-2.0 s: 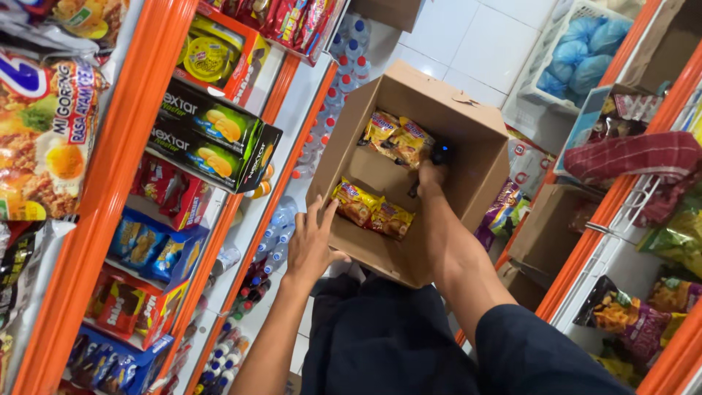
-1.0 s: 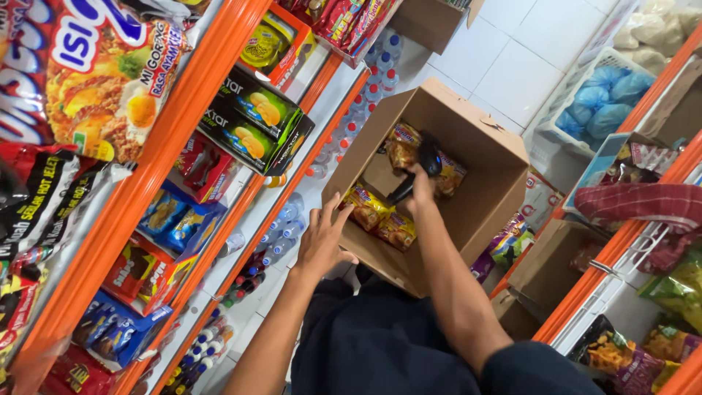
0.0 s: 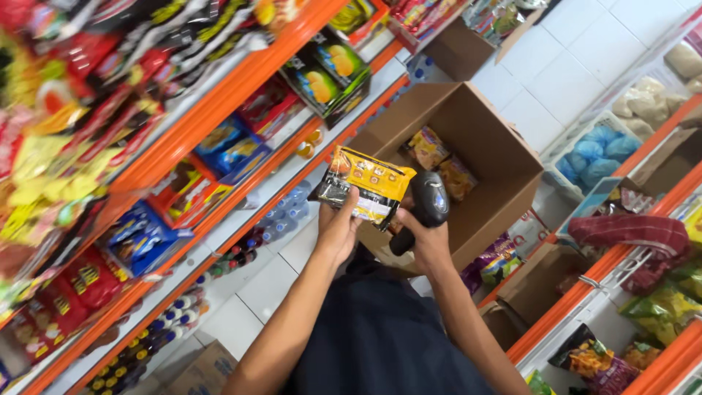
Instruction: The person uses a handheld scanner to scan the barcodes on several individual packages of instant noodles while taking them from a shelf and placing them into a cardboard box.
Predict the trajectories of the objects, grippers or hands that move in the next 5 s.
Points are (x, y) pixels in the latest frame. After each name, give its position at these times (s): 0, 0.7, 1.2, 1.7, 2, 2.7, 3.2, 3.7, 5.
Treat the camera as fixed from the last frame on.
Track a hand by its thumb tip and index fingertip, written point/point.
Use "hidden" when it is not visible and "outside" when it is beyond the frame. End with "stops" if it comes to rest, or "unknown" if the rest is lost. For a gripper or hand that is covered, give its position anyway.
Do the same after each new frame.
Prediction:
black handheld barcode scanner: (427, 203) (357, 238) (320, 272) (305, 297) (310, 291) (184, 334) outside outside (231, 316)
yellow and black noodle packet: (364, 188) (283, 242) (235, 247) (229, 239) (224, 239) (126, 376) outside outside outside
left hand: (354, 189)/(351, 174) (284, 263)/(284, 247) (249, 278)/(228, 256) (244, 265)/(229, 245) (245, 265)/(228, 247) outside outside outside (155, 348)/(155, 343)
right hand: (400, 211)/(409, 200) (334, 263)/(341, 244) (300, 290)/(301, 281) (291, 324)/(294, 317) (293, 319)/(294, 312) (164, 386)/(155, 320) outside outside (215, 346)/(218, 314)

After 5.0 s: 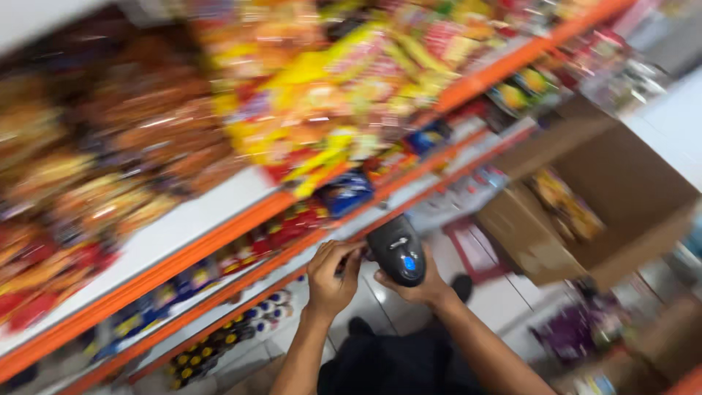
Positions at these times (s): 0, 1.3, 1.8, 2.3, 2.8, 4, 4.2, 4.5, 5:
black handheld barcode scanner: (397, 251) (537, 187) (539, 183) (534, 185) (535, 178) (555, 186) (543, 192) (542, 206) (546, 215)
yellow and black noodle packet: (550, 189) (550, 189) (527, 161) (529, 162) (525, 160) (493, 207) (468, 228) (469, 207) (455, 200)
left hand: (357, 249)/(359, 244) (536, 170)/(530, 137) (529, 177)/(519, 145) (532, 175)/(522, 142) (527, 177)/(516, 146) (497, 199)/(490, 186) (446, 213)/(447, 192) (395, 230)/(435, 225) (452, 222)/(446, 209)
right hand: (379, 274)/(386, 248) (529, 181)/(524, 183) (536, 173)/(530, 172) (530, 173)/(523, 173) (532, 173)/(524, 175) (525, 212)/(531, 198) (503, 219)/(513, 202) (501, 222)/(519, 208) (498, 229)/(513, 219)

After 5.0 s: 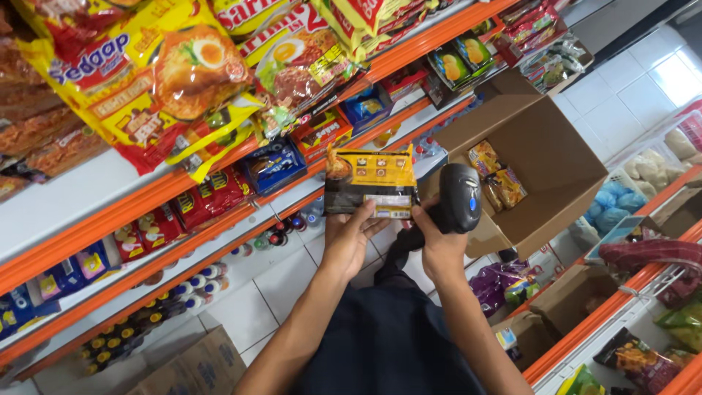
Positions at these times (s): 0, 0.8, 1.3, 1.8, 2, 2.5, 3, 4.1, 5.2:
black handheld barcode scanner: (455, 202) (457, 211) (443, 223) (429, 185) (370, 187) (195, 181) (87, 136) (274, 227) (488, 186)
yellow and black noodle packet: (370, 183) (370, 162) (374, 155) (361, 204) (318, 223) (110, 262) outside outside hidden
left hand: (369, 204)/(368, 191) (380, 184)/(373, 168) (387, 175)/(381, 163) (373, 221)/(340, 195) (333, 247)/(303, 238) (122, 317)/(69, 320) outside (181, 252)/(174, 248) (452, 167)/(456, 138)
right hand: (413, 213)/(427, 205) (439, 219)/(437, 215) (425, 244)/(424, 247) (402, 223)/(400, 179) (344, 239)/(344, 194) (179, 227)/(175, 180) (61, 182)/(81, 173) (252, 259)/(246, 230) (481, 180)/(476, 181)

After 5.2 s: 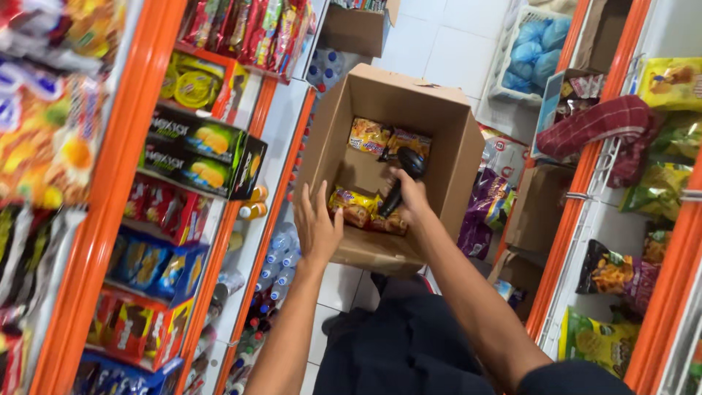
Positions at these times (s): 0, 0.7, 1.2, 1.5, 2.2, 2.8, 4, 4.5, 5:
black handheld barcode scanner: (406, 170) (414, 157) (409, 146) (399, 167) (418, 148) (401, 160) (394, 177) (386, 173) (392, 171)
yellow and black noodle packet: (410, 144) (397, 143) (390, 143) (361, 179) (370, 212) (347, 225) (306, 178) (299, 178) (299, 176)
left hand: (342, 210)/(322, 181) (340, 202)/(318, 184) (339, 200)/(320, 180) (356, 203)/(334, 170) (361, 190)/(356, 188) (351, 207)/(322, 168) (312, 198)/(307, 184) (320, 201)/(294, 182) (321, 202)/(291, 180)
right hand: (393, 171)/(392, 171) (402, 146)/(398, 148) (391, 144)/(388, 137) (390, 182)/(381, 167) (395, 188)/(394, 163) (376, 190)/(383, 172) (357, 195)/(367, 177) (351, 203)/(361, 184) (358, 198)/(369, 175)

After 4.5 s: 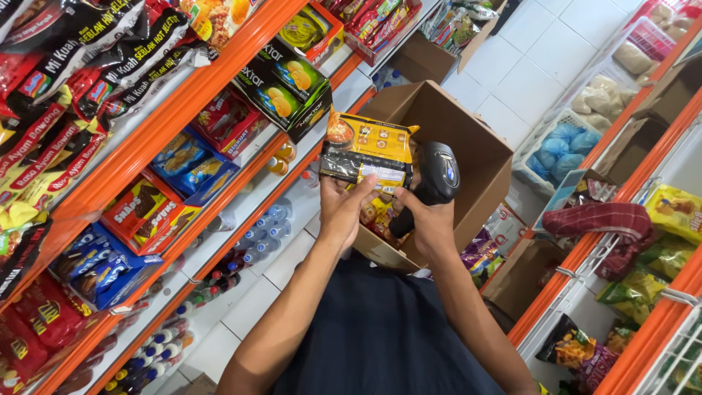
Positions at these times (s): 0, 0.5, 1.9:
black handheld barcode scanner: (434, 177) (438, 178) (404, 215)
yellow and black noodle packet: (367, 151) (367, 150) (353, 146)
right hand: (396, 190)/(409, 179) (402, 189)/(416, 175) (383, 227)/(385, 219)

